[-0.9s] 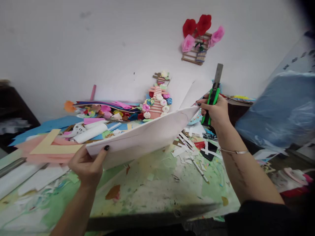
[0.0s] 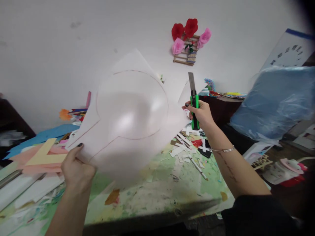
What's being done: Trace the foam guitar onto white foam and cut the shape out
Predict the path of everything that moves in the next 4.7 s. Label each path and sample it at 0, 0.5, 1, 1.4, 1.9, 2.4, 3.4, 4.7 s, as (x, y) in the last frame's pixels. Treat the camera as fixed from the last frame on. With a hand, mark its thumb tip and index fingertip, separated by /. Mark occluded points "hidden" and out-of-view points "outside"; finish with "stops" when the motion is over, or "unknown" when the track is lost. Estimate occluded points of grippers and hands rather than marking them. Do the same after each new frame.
white foam sheet with traced guitar outline: (130, 115) (131, 110) (144, 122) stops
green utility knife: (194, 105) (196, 109) (196, 100) (195, 102) (179, 105) (177, 105) (173, 100) (180, 117)
right hand: (186, 106)/(188, 105) (185, 108)/(192, 109) (185, 104)/(192, 103) (190, 109)/(195, 106) (179, 114)/(183, 115) (178, 112)/(181, 114) (181, 108)/(178, 110) (186, 124)/(183, 123)

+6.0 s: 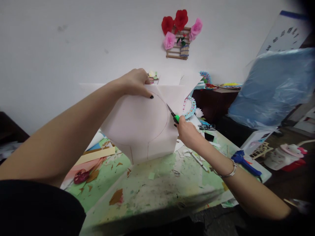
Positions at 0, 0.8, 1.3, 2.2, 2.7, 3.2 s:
green utility knife: (176, 119) (176, 123) (172, 133) (169, 142) (169, 144) (166, 154)
right hand: (178, 127)/(179, 125) (176, 129)/(177, 128) (173, 138)/(173, 137) (168, 146)/(168, 146) (168, 148)/(169, 146) (165, 160)/(166, 159)

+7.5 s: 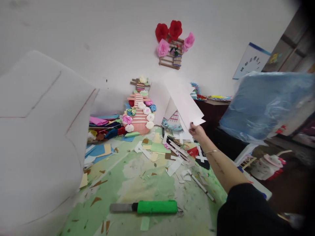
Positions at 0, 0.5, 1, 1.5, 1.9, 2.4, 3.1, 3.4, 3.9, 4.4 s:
white foam sheet with traced guitar outline: hidden hidden hidden (114, 153) (98, 142) (99, 143) (118, 148) (119, 154) (122, 165) (118, 161)
green utility knife: (148, 208) (148, 208) (148, 208) (148, 208) (142, 202) (159, 182) (169, 161) (170, 158) (167, 166) (172, 164)
long white foam offcut: (184, 102) (169, 106) (168, 111) stops
right hand: (187, 122)/(186, 122) (161, 118)/(160, 119) (154, 144)/(153, 143) (155, 159)/(151, 153) (149, 215)/(147, 201) (154, 179)/(155, 180) (159, 167)/(162, 156) (163, 166)/(163, 155) (158, 170)/(161, 162) (170, 157)/(166, 156)

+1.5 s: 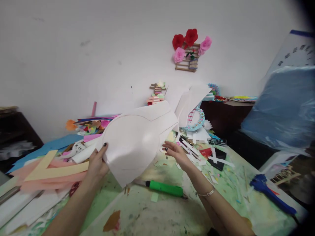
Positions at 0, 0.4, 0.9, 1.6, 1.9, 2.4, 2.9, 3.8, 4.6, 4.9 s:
white foam sheet with traced guitar outline: (135, 141) (126, 131) (126, 133) (138, 136) (139, 140) (140, 150) (138, 146) (139, 146) (117, 155) (112, 164)
green utility knife: (161, 187) (154, 182) (167, 168) (177, 152) (179, 150) (177, 158) (180, 157) (179, 159) (190, 151) (192, 151)
left hand: (108, 145)/(107, 140) (99, 135)/(94, 132) (106, 150)/(105, 145) (114, 164)/(115, 157) (114, 156)/(114, 147) (126, 160)/(119, 148) (125, 159)/(117, 148) (125, 159)/(118, 149) (108, 142)/(120, 122) (120, 148)/(133, 140)
right hand: (165, 149)/(163, 145) (159, 193)/(158, 183) (163, 163)/(164, 166) (168, 154)/(171, 148) (171, 155)/(173, 147) (168, 160)/(171, 154) (178, 149)/(176, 150) (177, 155)/(177, 152) (188, 148)/(190, 149) (189, 148)/(191, 148)

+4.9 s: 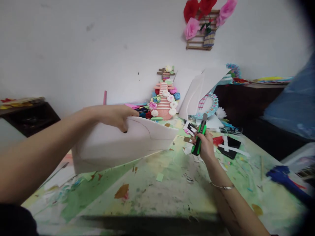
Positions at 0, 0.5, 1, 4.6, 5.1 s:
green utility knife: (200, 136) (162, 138) (159, 133) (161, 144) (162, 144)
left hand: (125, 129)/(138, 122) (130, 132)/(141, 123) (130, 131)/(144, 119) unknown
right hand: (198, 133)/(200, 133) (161, 146)/(160, 136) (159, 142)/(159, 138) (161, 151)/(162, 147) (162, 149)/(162, 144)

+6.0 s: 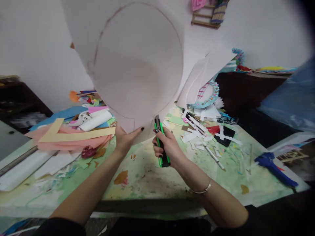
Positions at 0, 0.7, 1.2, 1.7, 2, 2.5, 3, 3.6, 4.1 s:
white foam sheet with traced guitar outline: (137, 69) (127, 92) (127, 85) (127, 84) (129, 87) (129, 88) (105, 91) (127, 112) (128, 115)
green utility knife: (160, 140) (159, 138) (165, 142) (165, 143) (165, 142) (165, 141) (167, 141) (159, 142) (155, 143)
left hand: (143, 128)/(130, 115) (143, 128)/(136, 125) (145, 129)/(138, 128) (146, 129)/(140, 130) (146, 128)/(139, 127) (144, 128)/(137, 125) (130, 122)/(122, 121) (129, 124)/(127, 122) (129, 125)/(128, 122)
right hand: (156, 129)/(159, 131) (155, 135)/(158, 137) (161, 140)/(160, 136) (162, 142)/(161, 137) (161, 143)/(161, 139) (163, 141)/(162, 137) (165, 141)/(161, 136) (155, 146)/(157, 146) (154, 147)/(154, 147)

